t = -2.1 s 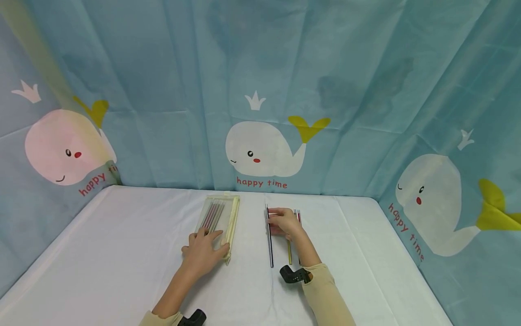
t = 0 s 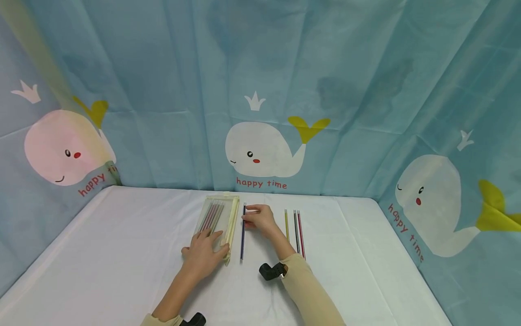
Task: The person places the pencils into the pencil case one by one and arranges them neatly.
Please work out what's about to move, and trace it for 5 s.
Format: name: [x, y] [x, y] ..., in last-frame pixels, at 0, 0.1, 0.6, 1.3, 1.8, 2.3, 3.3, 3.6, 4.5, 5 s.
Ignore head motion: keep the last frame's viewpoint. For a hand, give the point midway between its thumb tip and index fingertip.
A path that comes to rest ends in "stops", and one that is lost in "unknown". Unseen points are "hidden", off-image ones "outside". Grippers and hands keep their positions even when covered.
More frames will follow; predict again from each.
blue pencil: [243, 233] [242, 232] [238, 228] [234, 226] [227, 227] [220, 229] stops
right hand: [238, 214] [237, 213] [235, 210] [229, 212] [226, 212] [233, 213] [253, 215] [258, 214] [275, 211] [280, 212]

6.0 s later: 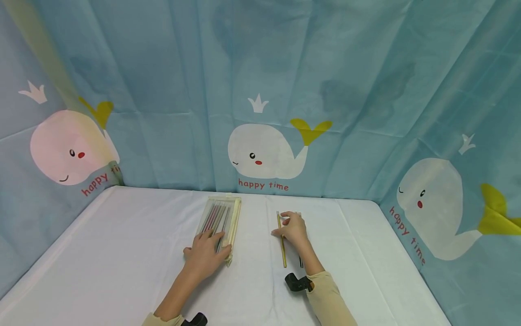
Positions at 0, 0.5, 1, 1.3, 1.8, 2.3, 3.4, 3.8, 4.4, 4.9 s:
yellow pencil: [282, 239] [281, 239] [281, 239] [281, 238] [280, 234] [276, 234] [264, 235] [259, 235] [252, 235] [244, 233]
right hand: [272, 225] [273, 227] [273, 227] [273, 227] [273, 222] [270, 222] [257, 221] [253, 222] [246, 221] [237, 219]

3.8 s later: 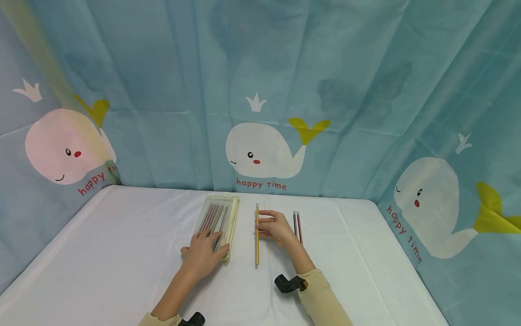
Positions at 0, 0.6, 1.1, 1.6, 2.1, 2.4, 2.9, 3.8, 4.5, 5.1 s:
yellow pencil: [257, 235] [250, 234] [242, 232] [235, 231] [232, 230] hidden hidden hidden hidden hidden
right hand: [251, 221] [244, 220] [235, 218] [229, 216] [226, 214] [225, 214] [235, 215] [261, 215] [278, 212] [291, 214]

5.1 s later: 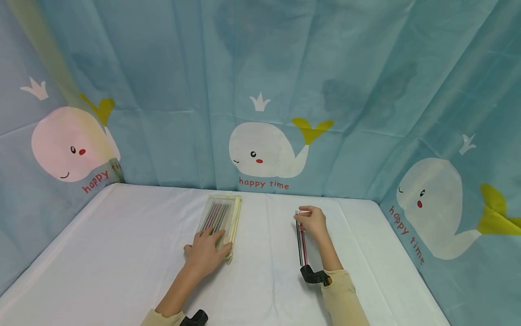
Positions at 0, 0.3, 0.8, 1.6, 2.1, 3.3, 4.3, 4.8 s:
black striped pencil: [299, 238] [298, 239] [295, 239] [292, 239] [290, 239] [282, 236] [276, 235] [270, 234]
right hand: [293, 214] [291, 217] [285, 222] [283, 226] [281, 225] [275, 222] [270, 220] [265, 219]

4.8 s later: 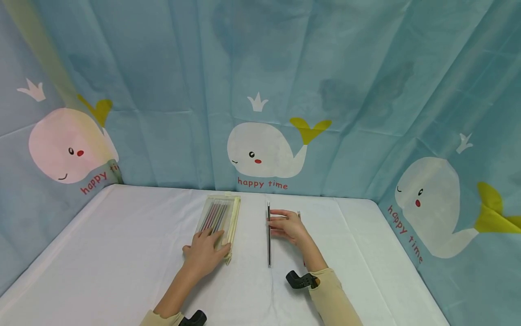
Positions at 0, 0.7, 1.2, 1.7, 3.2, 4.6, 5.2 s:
black striped pencil: [269, 234] [262, 235] [256, 234] [248, 233] [235, 225] hidden hidden
right hand: [264, 219] [257, 219] [250, 218] [243, 218] [231, 213] [240, 216] [255, 215]

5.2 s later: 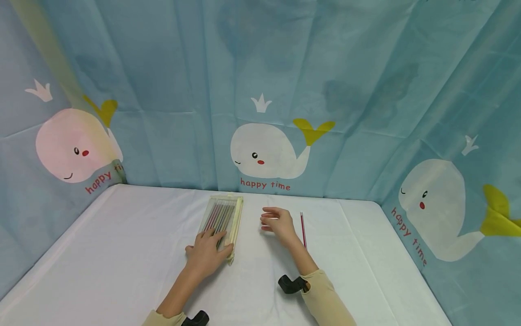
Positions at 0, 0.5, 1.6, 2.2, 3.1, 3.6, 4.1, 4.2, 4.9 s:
right hand: [257, 215] [268, 214] [295, 210] [298, 218] [298, 224] [299, 223] [299, 221] [299, 221] [295, 219]

